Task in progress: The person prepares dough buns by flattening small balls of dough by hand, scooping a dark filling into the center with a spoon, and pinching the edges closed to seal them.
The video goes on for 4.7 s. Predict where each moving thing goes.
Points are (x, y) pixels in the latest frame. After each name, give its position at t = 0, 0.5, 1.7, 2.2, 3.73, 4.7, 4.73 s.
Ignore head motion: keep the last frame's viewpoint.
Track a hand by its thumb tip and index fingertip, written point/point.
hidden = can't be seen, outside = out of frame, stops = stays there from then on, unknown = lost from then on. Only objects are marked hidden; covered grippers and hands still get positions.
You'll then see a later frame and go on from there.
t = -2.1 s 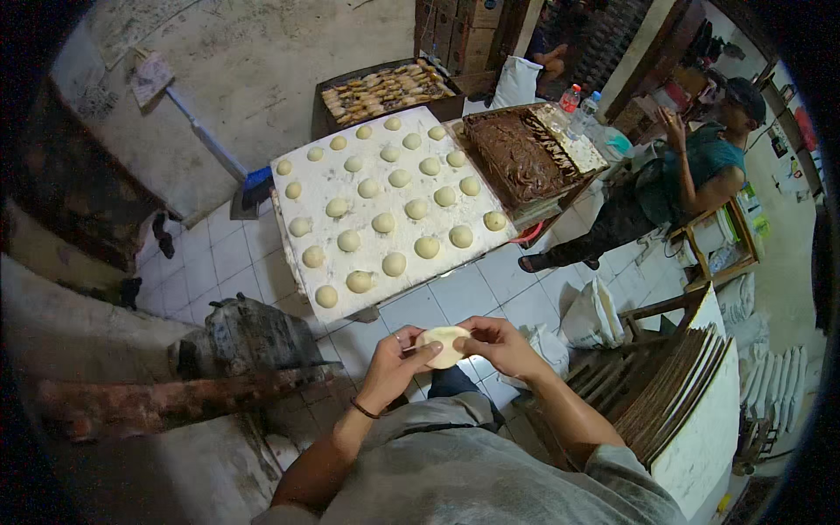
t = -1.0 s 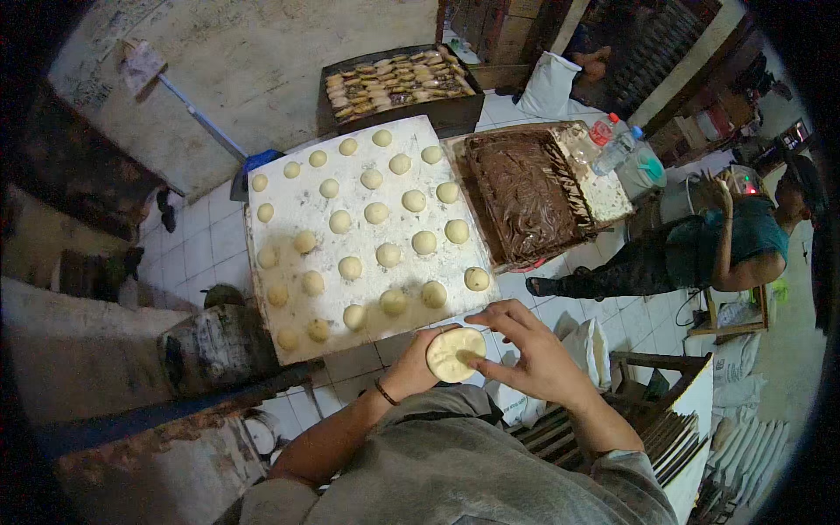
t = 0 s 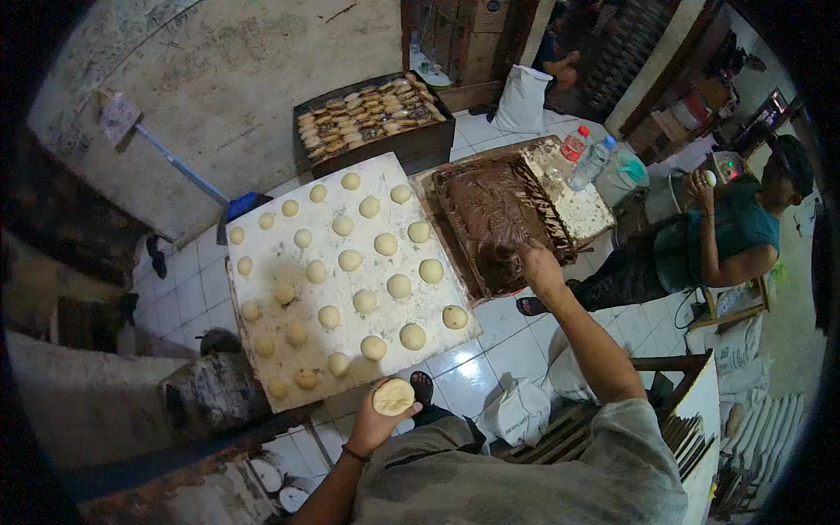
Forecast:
pale dough ball: (392, 396) (395, 387) (446, 360) (382, 393) outside outside outside
metal spoon: (512, 251) (503, 275) (477, 356) (506, 282) hidden hidden hidden
left hand: (417, 408)/(399, 386) (419, 399)/(399, 380) (456, 395)/(476, 362) (403, 419)/(397, 379) outside outside outside
right hand: (522, 262)/(517, 258) (503, 275)/(500, 272) (535, 362)/(510, 361) (506, 302)/(500, 288) outside outside outside

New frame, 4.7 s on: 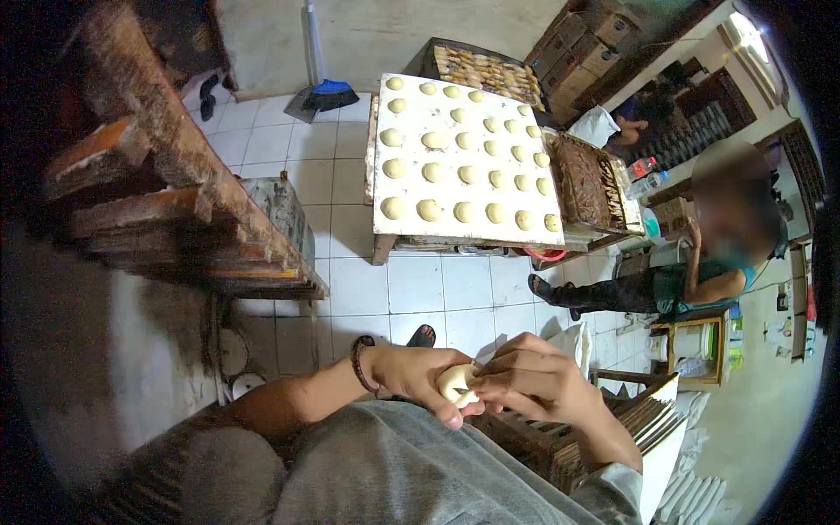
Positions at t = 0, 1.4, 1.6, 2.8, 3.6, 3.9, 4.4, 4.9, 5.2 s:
pale dough ball: (458, 385) (459, 363) (464, 388) (551, 413) (558, 430) (563, 443) (568, 424) (560, 439) (559, 441)
left hand: (455, 428)/(485, 405) (480, 402)/(485, 367) (471, 432)/(477, 408) (560, 437)/(556, 401) (562, 450)/(564, 418) (575, 466)/(576, 428) (568, 433)/(579, 395) (566, 457)/(574, 416) (569, 464)/(572, 422)
right hand: (485, 408)/(476, 385) (479, 396)/(474, 374) (480, 393)/(480, 373) (566, 429)/(567, 418) (575, 439)/(573, 429) (573, 452)/(570, 441) (579, 435)/(579, 424) (570, 448)/(568, 436) (570, 445)/(567, 438)

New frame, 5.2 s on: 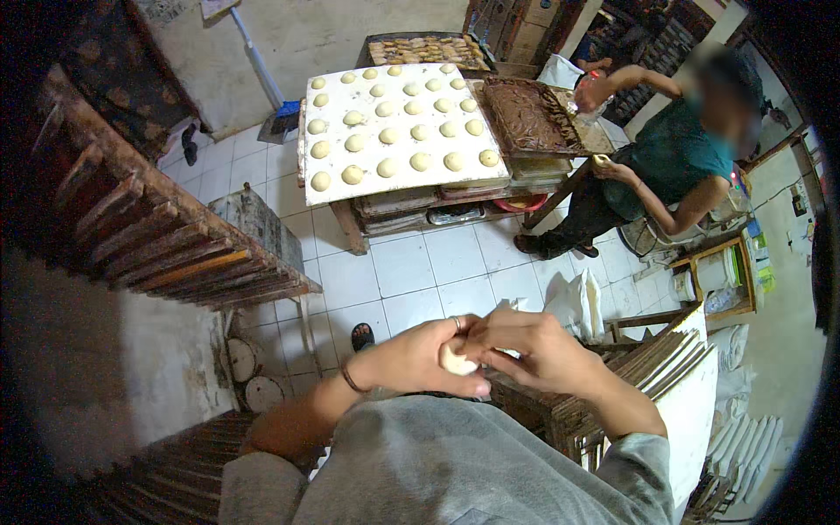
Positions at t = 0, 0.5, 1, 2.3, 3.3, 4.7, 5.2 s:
pale dough ball: (457, 357) (455, 346) (472, 352) (412, 308) (280, 227) (280, 244) (291, 228)
left hand: (481, 391)/(486, 336) (484, 332)/(490, 358) (506, 379)/(510, 349) (395, 272)/(430, 275) (242, 210)/(291, 203) (266, 215)/(292, 221) (279, 204)/(300, 214)
right hand: (475, 363)/(459, 349) (519, 311)/(520, 284) (481, 358)/(472, 316) (431, 321)/(416, 302) (272, 279)/(263, 247) (283, 242)/(280, 228) (292, 224)/(297, 209)

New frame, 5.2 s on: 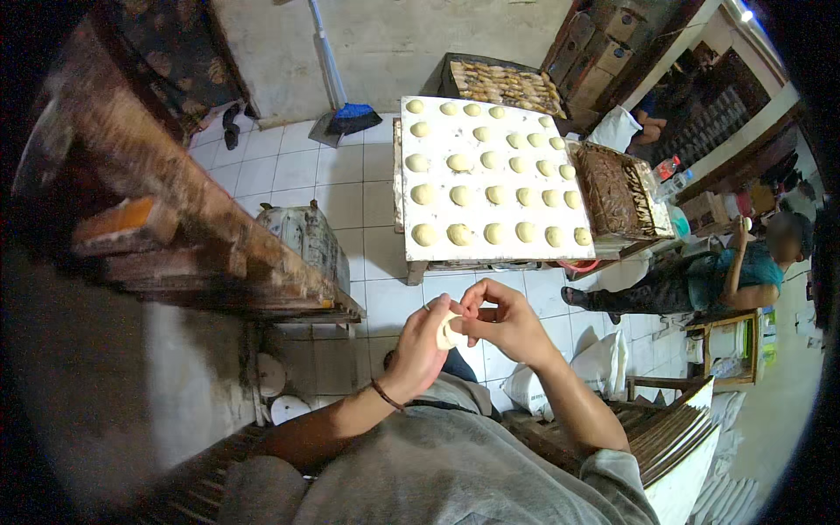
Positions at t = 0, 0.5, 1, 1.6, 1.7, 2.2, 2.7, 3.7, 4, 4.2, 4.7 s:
pale dough ball: (449, 331) (447, 241) (446, 135) stops
pale dough ball: (420, 129) (420, 129) (420, 129) (420, 129) (420, 133) (467, 213) (461, 334) (477, 388) (475, 397) (481, 387) (488, 392)
left hand: (439, 302)/(458, 314) (424, 228)/(444, 233) (386, 225)/(396, 228) (426, 130)/(423, 123) (421, 136)/(420, 129) (460, 196)/(471, 203) (455, 336)/(451, 323) (477, 393)/(483, 381) (467, 402)/(475, 388) (477, 387)/(478, 377) (477, 390)/(480, 373)
right hand: (455, 330)/(462, 313) (448, 251)/(443, 224) (438, 134)/(437, 128) (448, 124)/(448, 110) (467, 134)/(467, 120) (477, 232)/(466, 202) (470, 337)/(466, 329) (479, 388)/(476, 383) (481, 396)/(480, 389) (487, 398)/(486, 385) (495, 394)/(493, 391)

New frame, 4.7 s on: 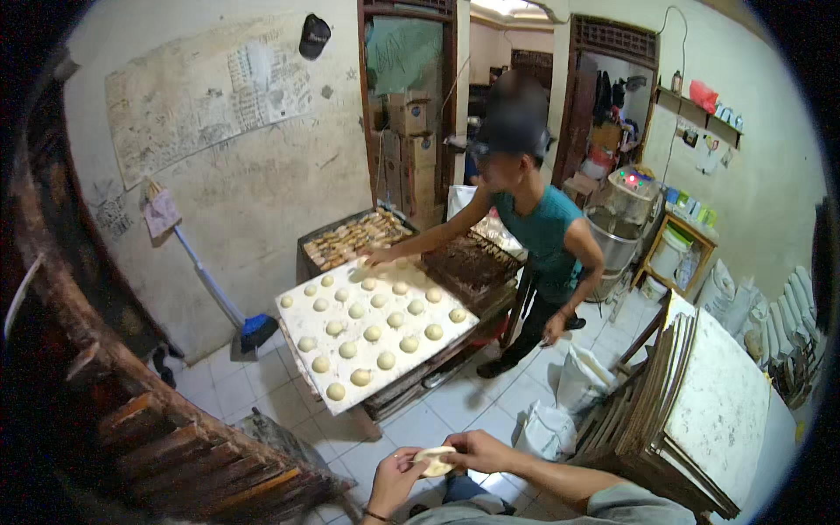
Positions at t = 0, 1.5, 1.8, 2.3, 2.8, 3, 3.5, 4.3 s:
pale dough ball: (434, 461) (436, 368) (437, 355) (465, 274) (470, 279) (446, 285) (448, 333) (446, 435)
metal spoon: hidden (478, 284) (474, 297) (491, 268) (481, 276) (488, 281) hidden hidden
left hand: (423, 464)/(419, 452) (438, 356)/(431, 361) (436, 341)/(434, 347) (455, 257)/(460, 266) (458, 255)/(475, 269) (429, 266)/(444, 273) (432, 320)/(445, 319) (425, 448)/(420, 430)
right hand: (440, 459)/(442, 459) (482, 284)/(486, 288) (471, 295)/(470, 298) (498, 262)/(495, 270) (498, 271)/(495, 268) (498, 277)/(499, 277) (463, 335)/(452, 318) (459, 440)/(454, 423)

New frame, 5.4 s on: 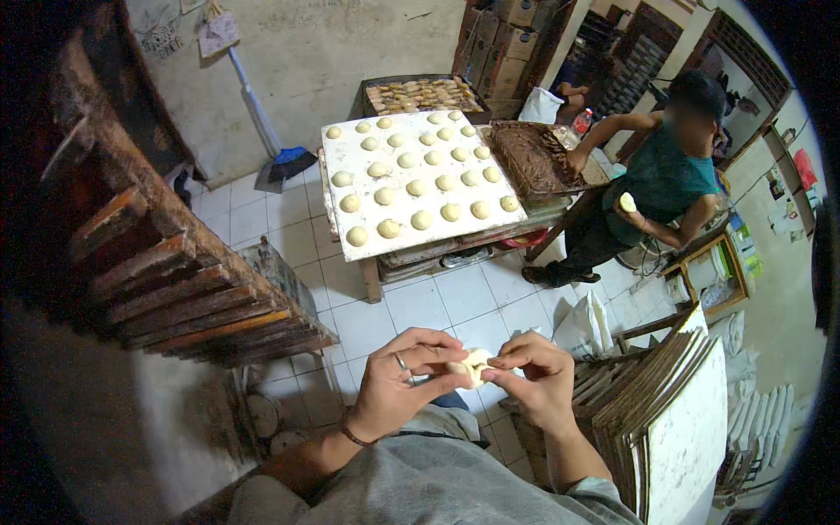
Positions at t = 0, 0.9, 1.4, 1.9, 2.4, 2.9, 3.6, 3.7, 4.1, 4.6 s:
pale dough ball: (472, 367) (456, 390) (440, 361) (437, 375) (474, 399) (545, 417) (568, 426) (568, 429) stops
left hand: (459, 377)/(462, 357) (462, 405)/(469, 351) (462, 376)/(452, 347) (460, 402)/(463, 364) (497, 429)/(493, 404) (556, 436)/(553, 403) (579, 436)/(576, 409) (581, 442)/(578, 415) (580, 444)/(574, 413) (578, 445)/(580, 409)
right hand: (483, 381)/(487, 367) (472, 388)/(470, 380) (447, 378)/(447, 361) (459, 386)/(450, 373) (493, 412)/(483, 399) (559, 433)/(559, 413) (582, 437)/(581, 425) (584, 439)/(581, 428) (590, 439)/(587, 427) (593, 442)/(589, 431)

